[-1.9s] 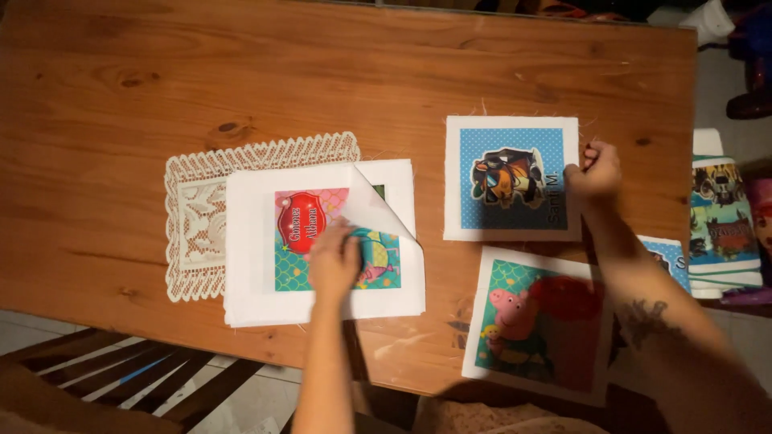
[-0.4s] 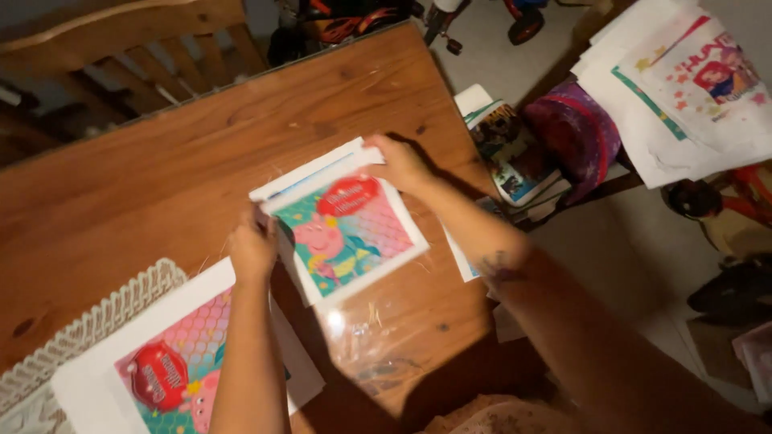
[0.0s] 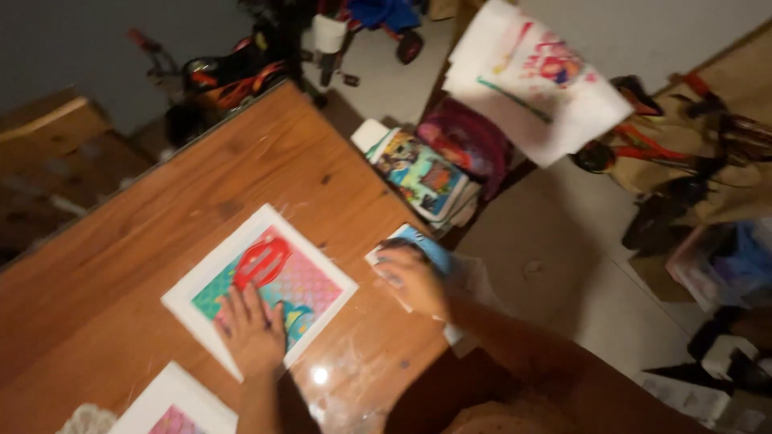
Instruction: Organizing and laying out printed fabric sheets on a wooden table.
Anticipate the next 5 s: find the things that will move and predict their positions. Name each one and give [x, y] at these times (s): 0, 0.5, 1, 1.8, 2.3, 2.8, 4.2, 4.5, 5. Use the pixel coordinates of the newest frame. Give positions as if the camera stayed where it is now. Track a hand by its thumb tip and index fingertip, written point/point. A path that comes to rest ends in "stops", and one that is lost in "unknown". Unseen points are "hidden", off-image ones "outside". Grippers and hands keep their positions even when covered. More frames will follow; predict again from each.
small blue Santi M. fabric label: [410, 256] [431, 255] [431, 255] [431, 278] [444, 364] [373, 345] hidden hidden hidden
small Moana fabric label: hidden [522, 283] [505, 282] [500, 327] [499, 366] [499, 366] [386, 328] [398, 327] [400, 323]
left hand: [279, 307]/[247, 284] [419, 284]/[391, 262] [483, 309]/[449, 296] [467, 350]/[447, 335] [430, 368]/[413, 363] [354, 372]/[312, 385] [361, 364]/[325, 358] [415, 358]/[392, 355] [448, 330]/[430, 323]
right hand: [376, 283]/[377, 272] [573, 120]/[579, 116] [561, 103]/[555, 107] [420, 265]/[423, 257] [466, 356]/[419, 338] [426, 302]/[414, 291] [418, 232]/[416, 223] [549, 122]/[560, 113] [548, 79]/[550, 94]

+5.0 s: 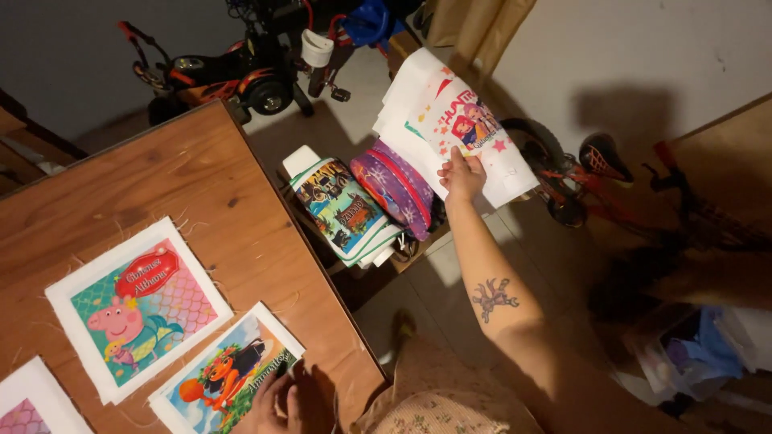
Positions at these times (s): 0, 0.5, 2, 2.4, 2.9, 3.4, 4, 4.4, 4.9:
small Moana fabric label: [229, 376] [213, 393] hidden hidden hidden hidden hidden hidden hidden
small Huntrix fabric label: [470, 125] [316, 309] [233, 375] [226, 383] [224, 389] stops
medium square Huntrix fabric sheet: [437, 92] [437, 92] [462, 126] [460, 125] [312, 345] [128, 433] [34, 305] [116, 306] [105, 308]
left hand: [295, 388]/[286, 375] [302, 329]/[301, 328] [226, 386]/[214, 377] [258, 380]/[252, 374] [296, 348]/[329, 334] outside/[175, 413] [27, 346]/[23, 351] [111, 351]/[94, 354] [110, 354]/[63, 349]
right hand: [454, 145]/[455, 161] [326, 351]/[324, 344] [475, 188]/[488, 189] [475, 188]/[480, 194] [380, 348]/[372, 339] [219, 347]/[189, 354] [150, 279]/[158, 276] [202, 311]/[213, 307] [215, 307]/[227, 314]

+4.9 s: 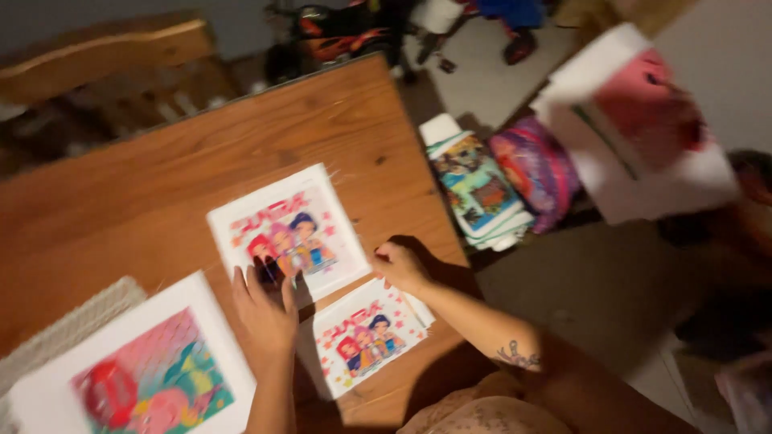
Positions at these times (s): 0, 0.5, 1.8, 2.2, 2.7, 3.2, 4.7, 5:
small square Minnie Mouse fabric sheet: [645, 108] [638, 116] [447, 315] [267, 222] [283, 241] stops
large Peppa Pig fabric sheet: hidden hidden [627, 116] [627, 116] [627, 116] [627, 116] [599, 127] [611, 119]
left hand: [286, 281]/[249, 267] [340, 293]/[317, 279] [407, 354]/[411, 353] [190, 258]/[193, 262] [248, 291]/[233, 293] [263, 290]/[241, 284] [626, 194]/[608, 205] [744, 101]/[735, 110]
right hand: [369, 257]/[375, 266] [620, 200]/[643, 196] [494, 256]/[494, 254] [324, 185]/[324, 179] [345, 248]/[349, 242] [379, 247]/[381, 244] [610, 218]/[618, 217] [733, 146]/[752, 127]

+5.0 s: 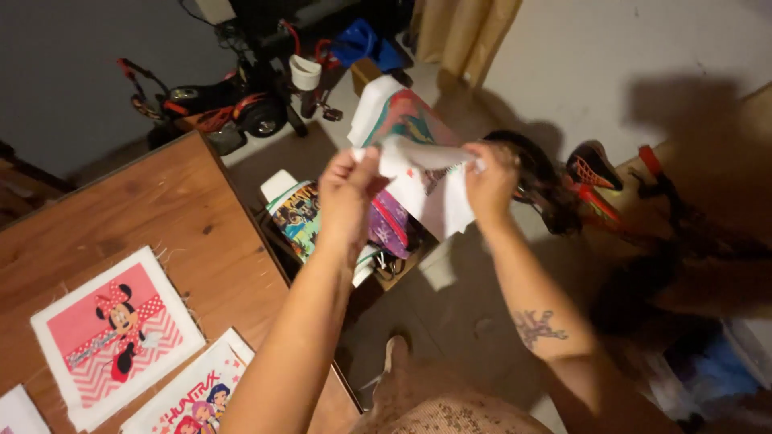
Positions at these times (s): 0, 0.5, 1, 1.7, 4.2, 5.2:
large Peppa Pig fabric sheet: [413, 151] [268, 369] outside outside outside outside
large Huntrix fabric sheet: hidden [350, 195] hidden hidden [401, 161] [325, 310]
left hand: [375, 147]/[379, 153] outside outside outside outside/[213, 429] [281, 363]/[280, 370]
right hand: [469, 164]/[467, 149] [412, 311]/[401, 298] outside outside [399, 212]/[398, 216] [388, 299]/[372, 294]

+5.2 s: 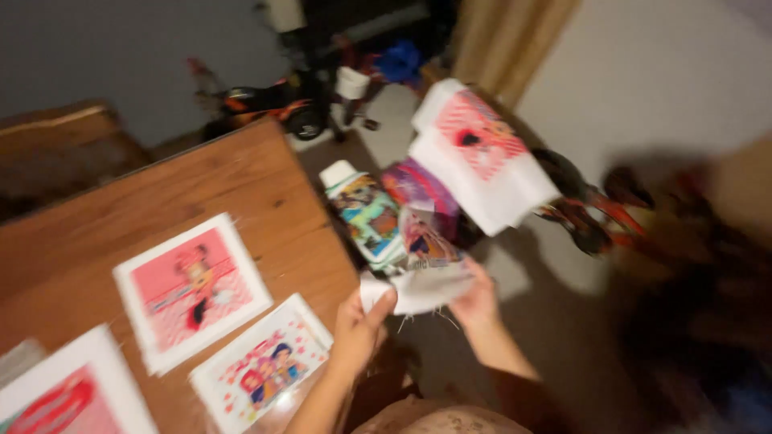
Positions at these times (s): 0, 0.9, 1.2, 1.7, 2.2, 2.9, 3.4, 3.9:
large Huntrix fabric sheet: [420, 259] outside outside outside outside outside [100, 345] [100, 345]
large Minnie Mouse fabric sheet: [480, 142] [480, 142] [480, 142] [480, 142] [480, 142] [480, 142] [481, 142] [489, 129]
left hand: [392, 293]/[388, 301] outside outside outside outside [114, 431]/[89, 409] unknown
right hand: [467, 262]/[452, 257] outside outside outside outside [322, 352]/[322, 357] [489, 218]/[502, 214] [503, 157]/[501, 180]

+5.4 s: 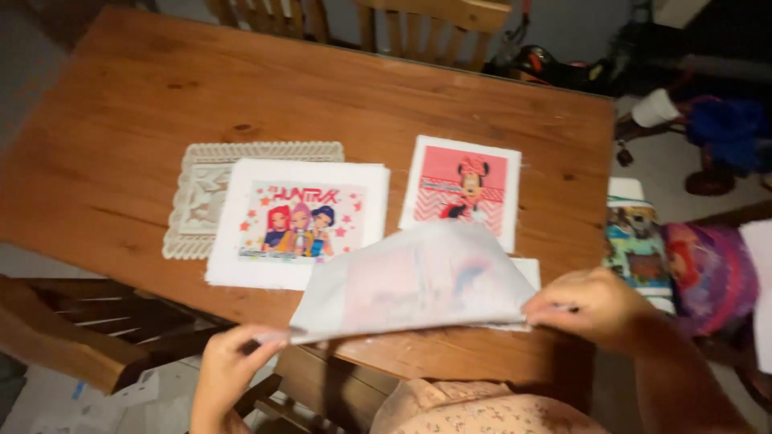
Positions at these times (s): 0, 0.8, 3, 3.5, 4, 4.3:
large Minnie Mouse fabric sheet: [413, 283] [304, 223] hidden [312, 221] stops
large Minnie Mouse fabric sheet: hidden hidden outside outside [626, 346] [518, 330]
left hand: [286, 345]/[283, 335] [236, 187]/[236, 186] unknown
right hand: [533, 316]/[527, 316] [375, 186]/[381, 183] outside/[764, 334] outside [658, 412]/[689, 405] [567, 332]/[560, 327]

